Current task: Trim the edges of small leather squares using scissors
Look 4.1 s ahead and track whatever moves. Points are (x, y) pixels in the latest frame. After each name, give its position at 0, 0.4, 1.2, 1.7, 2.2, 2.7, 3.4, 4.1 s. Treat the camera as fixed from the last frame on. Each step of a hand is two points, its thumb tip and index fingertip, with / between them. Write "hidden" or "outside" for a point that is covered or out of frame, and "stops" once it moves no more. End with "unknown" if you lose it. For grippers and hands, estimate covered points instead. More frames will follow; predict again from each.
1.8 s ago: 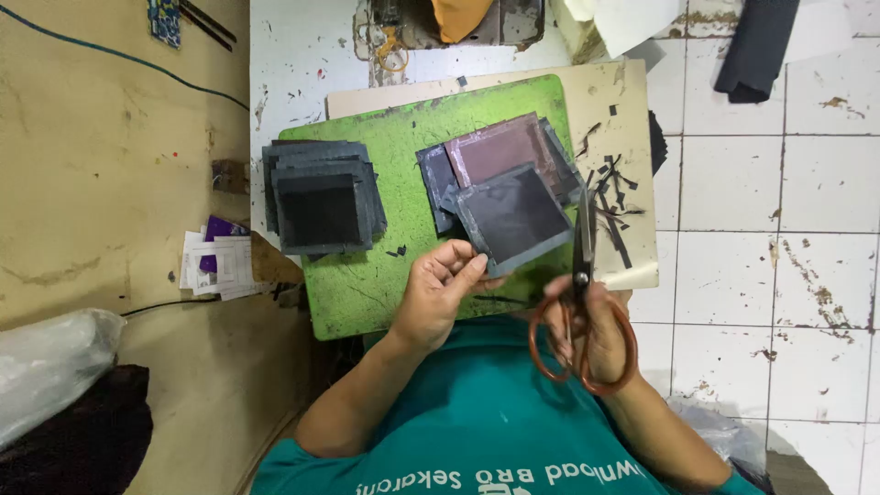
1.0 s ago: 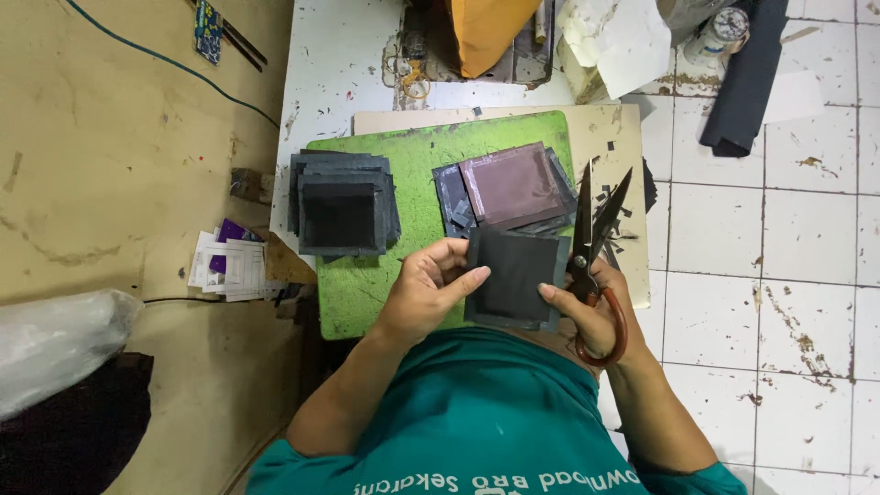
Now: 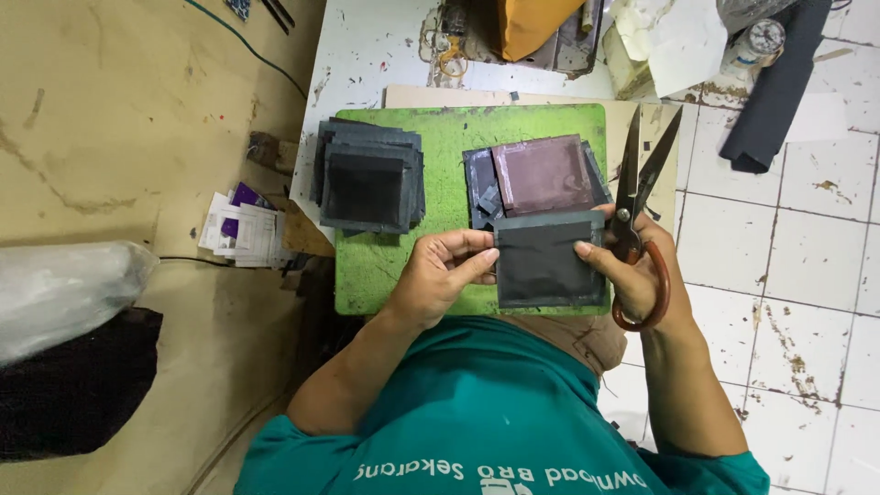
scissors with red-brown handles: (627, 226) (554, 256) (534, 257) (546, 256) (535, 259) (544, 254) (539, 256) (543, 265)
black leather square with grey edges: (549, 260) (533, 234) (529, 227) (530, 225) (531, 225) (531, 225) (540, 222) (544, 227)
left hand: (496, 253)/(500, 241) (499, 246)/(501, 235) (504, 255)/(510, 243) (503, 256)/(511, 244) (507, 255)/(515, 243) (506, 252)/(515, 239) (508, 255)/(520, 241) (513, 253)/(522, 250)
right hand: (573, 246)/(588, 215) (522, 244)/(544, 232) (510, 247)/(518, 244) (515, 251)/(528, 247) (511, 249)/(519, 244) (520, 245)/(531, 243) (524, 247)/(530, 242) (526, 255)/(530, 253)

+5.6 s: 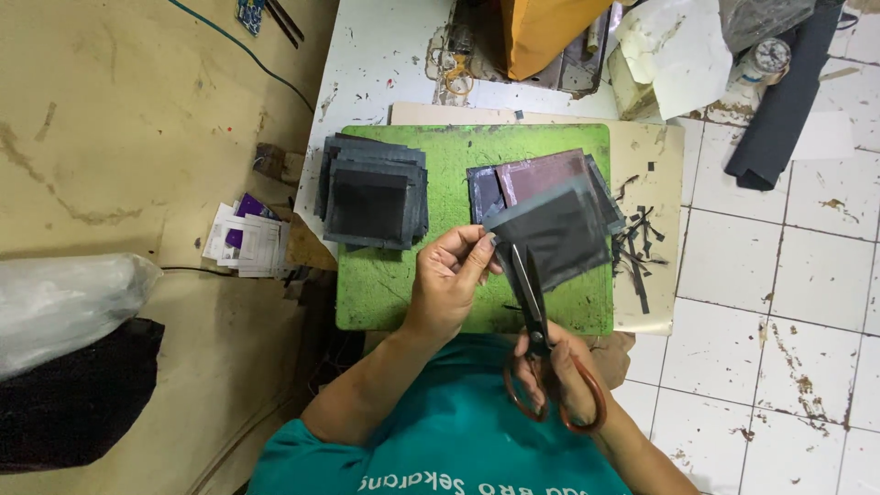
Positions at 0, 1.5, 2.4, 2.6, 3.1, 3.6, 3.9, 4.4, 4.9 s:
scissors with red-brown handles: (538, 340) (607, 389) (612, 387) (613, 386) (625, 374) (683, 367) (684, 344) (674, 252) (632, 277)
black leather square with grey edges: (549, 237) (566, 263) (564, 257) (564, 257) (560, 259) (561, 261) (572, 271) (574, 233) (549, 223)
left hand: (493, 242)/(498, 241) (563, 310)/(569, 305) (562, 303)/(567, 300) (558, 302)/(565, 298) (562, 300)/(567, 301) (556, 301)/(560, 301) (561, 324)/(569, 317) (500, 278)/(504, 257) (493, 247)/(499, 234)
right hand: (560, 342)/(515, 355) (642, 380)/(581, 407) (647, 378)/(593, 406) (644, 379)/(592, 404) (668, 365)/(600, 376) (742, 370)/(655, 370) (718, 354)/(648, 342) (616, 243)/(650, 244) (581, 268)/(606, 265)

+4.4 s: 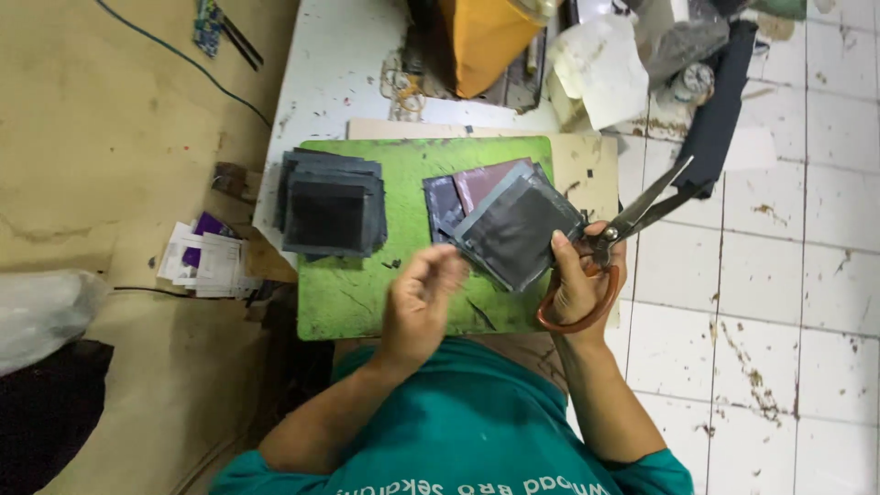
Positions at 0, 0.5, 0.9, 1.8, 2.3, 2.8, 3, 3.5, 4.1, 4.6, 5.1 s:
scissors with red-brown handles: (606, 241) (569, 262) (495, 355) (492, 334) (492, 335) (493, 335) stops
black leather square with grey edges: (520, 228) (495, 219) (496, 218) (506, 222) (506, 223) (512, 223) (514, 226) (522, 238) (523, 243) (528, 249) (523, 250)
left hand: (451, 269)/(455, 251) (446, 244)/(450, 232) (451, 240)/(457, 230) (458, 245)/(462, 236) (457, 244)/(462, 236) (462, 246)/(464, 238) (465, 249)/(468, 238) (470, 258)/(473, 247) (473, 265)/(478, 251) (476, 267)/(481, 255) (459, 245)/(466, 242)
right hand: (557, 235)/(586, 235) (524, 257)/(546, 253) (530, 350)/(478, 371) (514, 341)/(472, 349) (500, 349)/(471, 348) (503, 348)/(476, 350) (508, 348)/(478, 349) (513, 343)/(477, 345) (512, 342)/(476, 342) (515, 338)/(478, 345) (510, 343)/(477, 349)

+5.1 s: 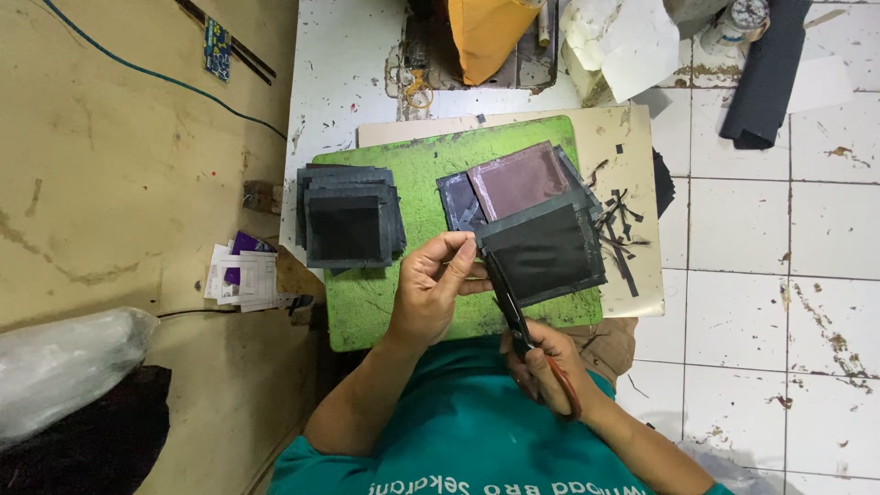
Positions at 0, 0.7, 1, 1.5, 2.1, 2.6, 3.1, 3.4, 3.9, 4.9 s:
scissors with red-brown handles: (523, 338) (522, 340) (518, 338) (586, 315) (523, 342) (516, 337) (519, 338) (520, 335) (523, 341) (525, 342)
black leather square with grey edges: (540, 250) (545, 262) (546, 264) (516, 255) (521, 253) (531, 252) (533, 251) (533, 250) (531, 249) (527, 256)
left hand: (472, 251)/(479, 246) (483, 262)/(492, 265) (482, 260)/(491, 262) (463, 246)/(475, 246) (473, 247)/(480, 245) (478, 254)/(483, 255) (478, 253)/(484, 254) (478, 253)/(483, 252) (480, 253)/(487, 255) (481, 258)/(489, 257)
right hand: (533, 352)/(502, 355) (542, 344)/(494, 356) (530, 343)/(497, 355) (631, 303)/(563, 326) (558, 333)/(500, 355) (541, 336)/(498, 360) (541, 337)/(500, 360) (536, 335)/(501, 357) (552, 335)/(502, 366) (555, 335)/(507, 366)

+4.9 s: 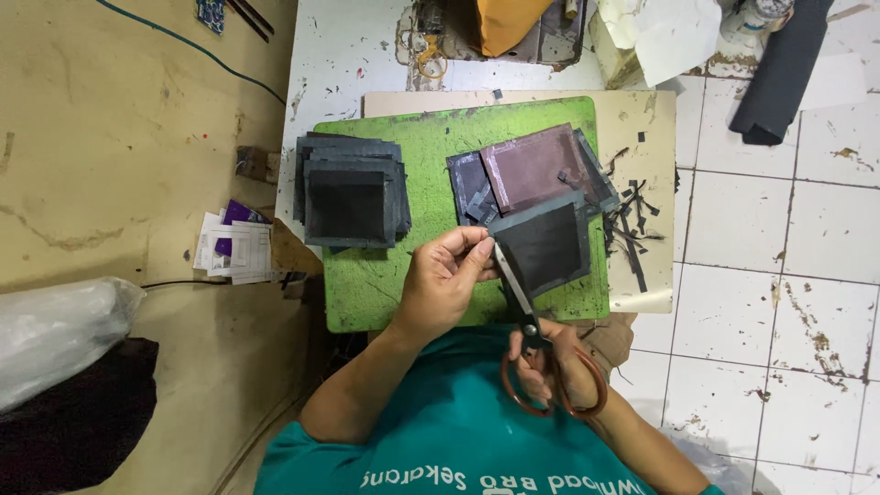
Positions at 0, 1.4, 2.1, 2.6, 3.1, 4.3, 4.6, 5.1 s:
scissors with red-brown handles: (532, 334) (529, 332) (534, 332) (536, 329) (611, 297) (581, 261) stops
black leather square with grey edges: (542, 246) (553, 249) (562, 258) (568, 255) (530, 250) (557, 259) (550, 266) (549, 260)
left hand: (492, 246)/(501, 245) (500, 252)/(511, 253) (504, 261)/(514, 254) (509, 250)/(519, 246) (479, 236)/(492, 232) (515, 285)/(534, 276) (525, 282)/(533, 270) (513, 264)/(504, 252)
right hand: (566, 330)/(511, 357) (562, 332)/(506, 355) (567, 330)/(510, 354) (572, 327)/(510, 344) (661, 295)/(581, 306) (547, 275)/(547, 272) (547, 265)/(546, 272) (549, 265)/(555, 281)

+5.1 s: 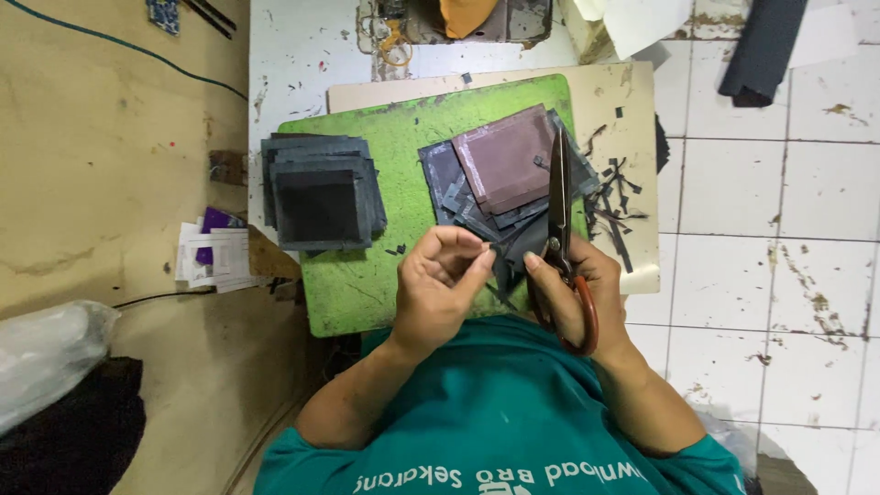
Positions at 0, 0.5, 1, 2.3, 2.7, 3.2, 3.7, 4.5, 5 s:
scissors with red-brown handles: (557, 249) (544, 234) (538, 230) (535, 318) (536, 319) (539, 321) (541, 319) (551, 313) (538, 318)
black leather square with grey edges: (525, 250) (512, 243) (508, 240) (565, 235) (562, 234) (555, 231) (550, 231) (535, 231) (540, 225)
left hand: (489, 257)/(479, 245) (479, 240)/(474, 223) (474, 232)/(474, 218) (491, 240)/(502, 232) stops
right hand: (526, 256)/(533, 271) (513, 241)/(521, 261) (509, 233)/(516, 248) (581, 314)/(510, 345) (583, 319)/(513, 346) (590, 312)/(519, 345) (587, 315)/(523, 346) (596, 305)/(529, 341) (582, 311)/(521, 347)

